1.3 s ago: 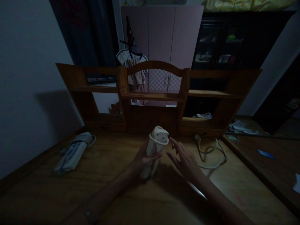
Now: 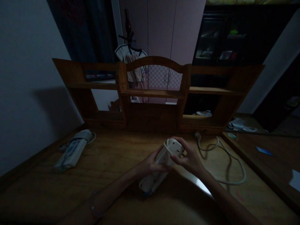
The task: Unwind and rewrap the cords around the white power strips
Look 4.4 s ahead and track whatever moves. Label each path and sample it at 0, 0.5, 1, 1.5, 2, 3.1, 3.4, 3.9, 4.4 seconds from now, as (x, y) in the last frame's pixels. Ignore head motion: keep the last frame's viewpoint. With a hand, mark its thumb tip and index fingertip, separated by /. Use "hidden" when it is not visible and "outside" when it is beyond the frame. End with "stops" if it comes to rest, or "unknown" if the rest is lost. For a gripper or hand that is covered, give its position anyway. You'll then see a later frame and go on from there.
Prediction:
white power strip with cord: (161, 166) (157, 164) (158, 164) (160, 166) (160, 165) (156, 156) (153, 154) (148, 148) (152, 147)
left hand: (171, 170)/(171, 147) (167, 159)/(167, 149) (168, 159)/(167, 146) (172, 161)/(170, 145) (171, 160)/(171, 143) (162, 150)/(162, 144) (162, 148)/(158, 137) (156, 143)/(154, 141) (151, 151)/(157, 135)
right hand: (170, 156)/(172, 141) (168, 149)/(171, 140) (167, 150)/(170, 144) (166, 150)/(171, 146) (169, 149)/(172, 148) (172, 147)/(173, 151) (172, 150)/(174, 151) (173, 151)/(176, 154) (170, 158)/(168, 159)

